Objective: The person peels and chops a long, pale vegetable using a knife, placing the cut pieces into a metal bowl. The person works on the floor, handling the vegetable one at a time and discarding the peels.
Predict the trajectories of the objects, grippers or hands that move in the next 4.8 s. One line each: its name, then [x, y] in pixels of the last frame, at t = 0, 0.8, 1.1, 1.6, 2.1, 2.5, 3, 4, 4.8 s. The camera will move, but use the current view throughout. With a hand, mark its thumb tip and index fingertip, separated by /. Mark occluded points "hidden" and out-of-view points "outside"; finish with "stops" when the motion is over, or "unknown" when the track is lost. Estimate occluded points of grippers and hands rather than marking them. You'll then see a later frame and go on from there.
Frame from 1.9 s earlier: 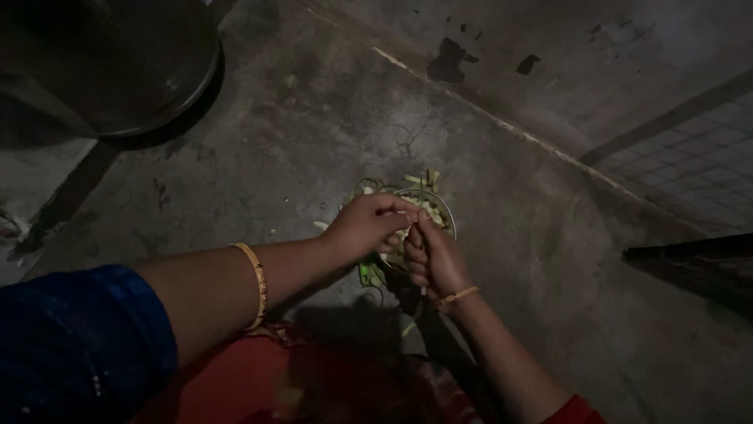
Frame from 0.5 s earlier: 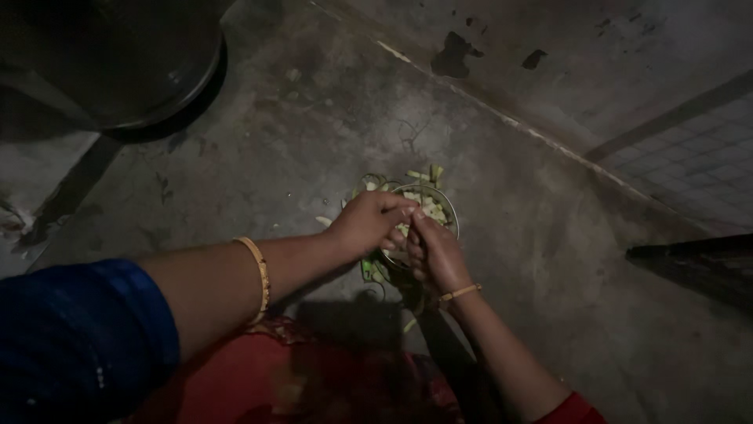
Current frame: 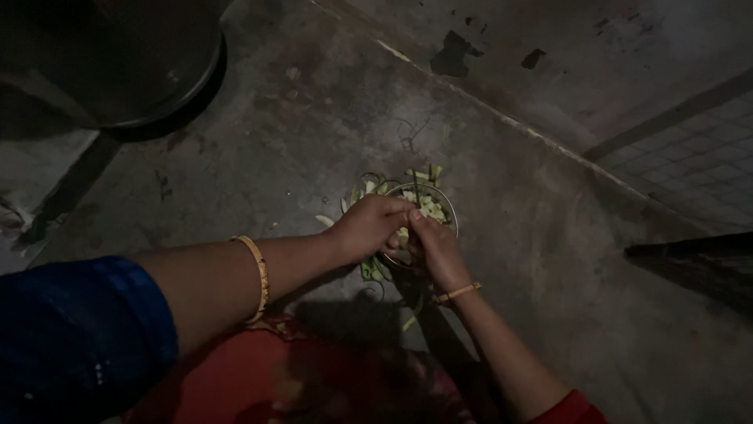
small kitchen knife: [418, 203] [418, 200] [416, 200] [420, 209] [444, 199] [422, 230] [429, 227] [471, 132] [445, 150]
thin pale vegetable strips: hidden hidden hidden hidden [405, 253] [405, 253] [405, 253] [462, 157] [437, 165]
left hand: [410, 217]/[419, 226] [409, 213]/[417, 211] [409, 214]/[414, 210] [410, 214]/[418, 208] [396, 215]/[403, 206] [389, 215]/[397, 207] [389, 217]/[397, 211] [458, 166]/[463, 176] [426, 171]/[433, 171]
right hand: [416, 211]/[407, 235] [420, 210]/[402, 221] [420, 211]/[404, 228] [428, 207]/[425, 247] [435, 222]/[447, 229] [434, 251]/[442, 242] [437, 256]/[444, 240] [462, 171]/[450, 176] [448, 165]/[434, 191]

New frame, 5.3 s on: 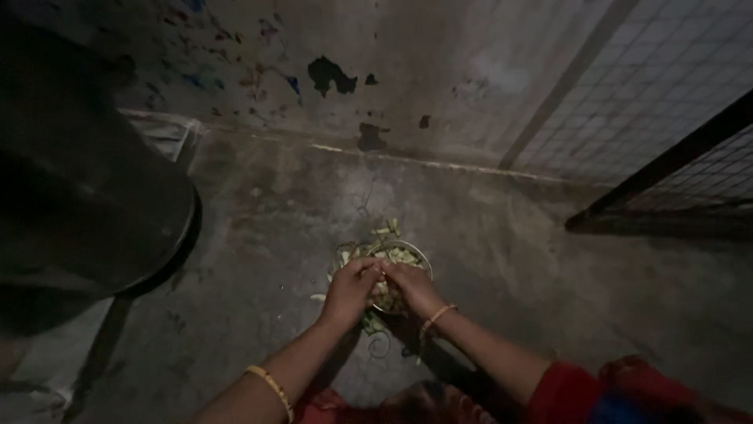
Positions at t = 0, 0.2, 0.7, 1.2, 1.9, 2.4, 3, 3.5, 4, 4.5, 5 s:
thin pale vegetable strips: [379, 263] [377, 266] [379, 264] hidden hidden hidden hidden [371, 287] [358, 280] [372, 279] [372, 277]
left hand: [377, 268]/[383, 263] [373, 272]/[377, 265] [371, 273]/[377, 265] [375, 273]/[380, 267] [369, 278]/[375, 267] [368, 277]/[373, 268] [371, 275]/[371, 263] [369, 278]/[372, 275] [369, 274]/[370, 264] [368, 276]/[374, 270] [370, 282]/[374, 270]
right hand: [387, 261]/[387, 285] [381, 260]/[378, 284] [377, 264]/[366, 279] [380, 268]/[371, 283] [376, 269]/[370, 288] [374, 269]/[364, 288] [375, 267]/[377, 293] [376, 270]/[377, 295] [374, 263]/[383, 293] [381, 265]/[386, 287] [383, 264]/[387, 288]

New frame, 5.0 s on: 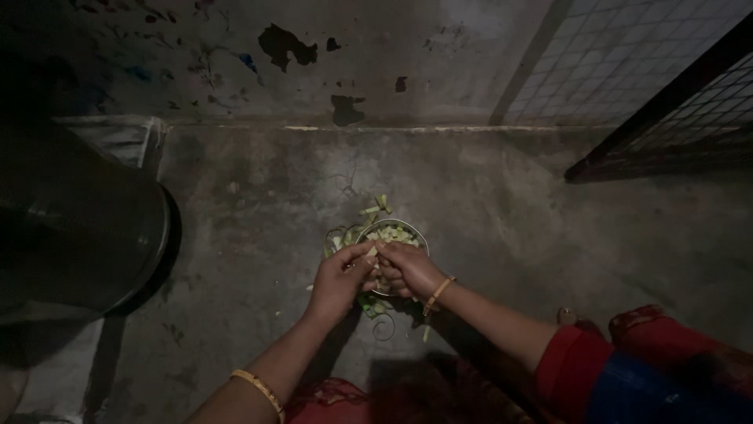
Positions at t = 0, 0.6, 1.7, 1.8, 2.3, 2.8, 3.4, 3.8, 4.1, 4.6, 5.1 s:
small kitchen knife: [378, 232] [376, 230] [374, 230] [372, 228] [371, 232] [370, 231] [399, 217] [376, 225] stops
right hand: [382, 238]/[389, 262] [377, 244]/[378, 264] [381, 244]/[372, 265] [381, 245]/[370, 262] [383, 244]/[376, 269] [394, 233]/[389, 249] [393, 238]/[410, 242] [375, 253]/[372, 254] [380, 246]/[370, 252] [380, 246]/[369, 261] [375, 254]/[369, 260]

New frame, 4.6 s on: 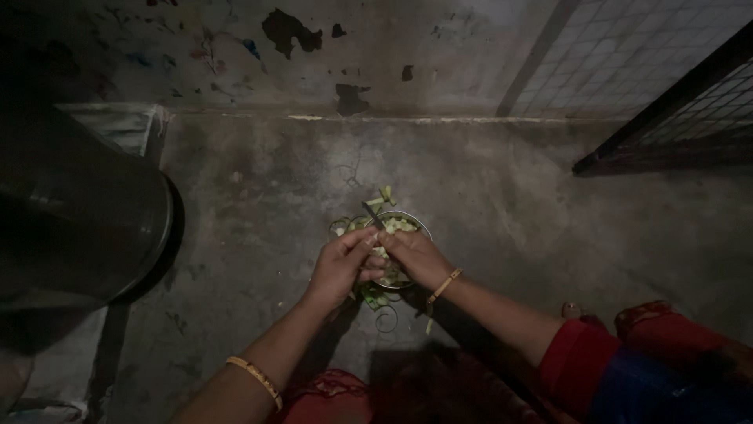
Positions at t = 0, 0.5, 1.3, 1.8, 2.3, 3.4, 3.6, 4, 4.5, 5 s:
small kitchen knife: [375, 219] [376, 217] [376, 220] [379, 214] [378, 219] [373, 218] [371, 224] [372, 229] [371, 236] [398, 220]
left hand: [371, 239]/[380, 231] [372, 239]/[382, 228] [373, 239]/[383, 232] [374, 240]/[385, 229] [374, 240]/[384, 233] [376, 243]/[385, 242] [374, 245]/[382, 243] [374, 241]/[383, 247] [360, 244]/[363, 247] [365, 256]/[368, 251]
right hand: [384, 234]/[372, 250] [378, 242]/[372, 249] [381, 237]/[369, 250] [379, 243]/[373, 246] [381, 243]/[374, 249] [382, 247]/[381, 250] [380, 251]/[389, 258] [380, 246]/[393, 258] [387, 245]/[395, 244] [397, 244]/[417, 239]

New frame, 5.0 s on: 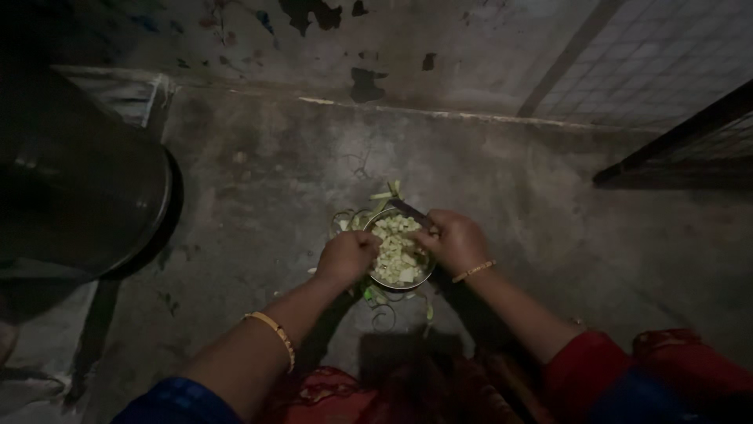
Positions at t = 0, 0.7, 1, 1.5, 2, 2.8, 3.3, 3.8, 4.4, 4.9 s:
small kitchen knife: [413, 213] [409, 275] [412, 278] [411, 269] [435, 225] [464, 174] [460, 174] [469, 165] [483, 169] [495, 172]
long peeled pale vegetable piece: hidden hidden hidden hidden [419, 232] [415, 188] [399, 201] [427, 208] [433, 192] [444, 195]
left hand: [377, 246]/[380, 242] [361, 236]/[365, 231] [364, 236]/[367, 229] [381, 239]/[383, 233] [366, 233]/[369, 231] [406, 204]/[414, 192] [389, 216]/[395, 212] [406, 211]/[418, 208] [440, 215]/[438, 173] [446, 218]/[449, 183]
right hand: [410, 236]/[431, 233] [427, 262]/[413, 261] [429, 272]/[414, 264] [431, 270]/[423, 265] [426, 241]/[428, 237] [473, 179]/[452, 195] [469, 190]/[454, 194] [467, 191]/[458, 187] [491, 178]/[472, 186] [502, 183]/[482, 177]

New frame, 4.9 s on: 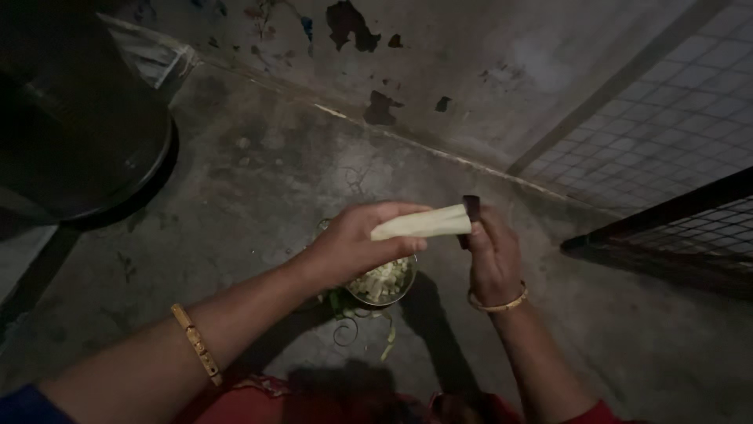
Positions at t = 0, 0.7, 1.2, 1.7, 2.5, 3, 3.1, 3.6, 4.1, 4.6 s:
small kitchen knife: [472, 213] [467, 214] [467, 217] [439, 235] hidden hidden hidden [429, 233] [434, 245] [448, 210]
long peeled pale vegetable piece: [421, 224] [423, 228] [438, 229] [460, 236] [419, 216] [409, 211] [402, 209] [385, 239] [403, 238] [400, 228]
left hand: [419, 245]/[429, 214] [427, 246]/[439, 216] [440, 250]/[455, 214] [455, 264]/[471, 208] [416, 195]/[430, 192] [406, 193]/[413, 183] [401, 189]/[406, 181] [386, 228]/[381, 216] [392, 245]/[382, 244] [380, 233]/[398, 223]
right hand: [476, 225]/[459, 215] [477, 225]/[463, 208] [475, 233]/[456, 223] [445, 249]/[438, 227] [425, 252]/[403, 260] [412, 245]/[407, 276] [408, 248]/[406, 284] [402, 258]/[409, 259] [413, 264]/[409, 262] [422, 241]/[433, 237]

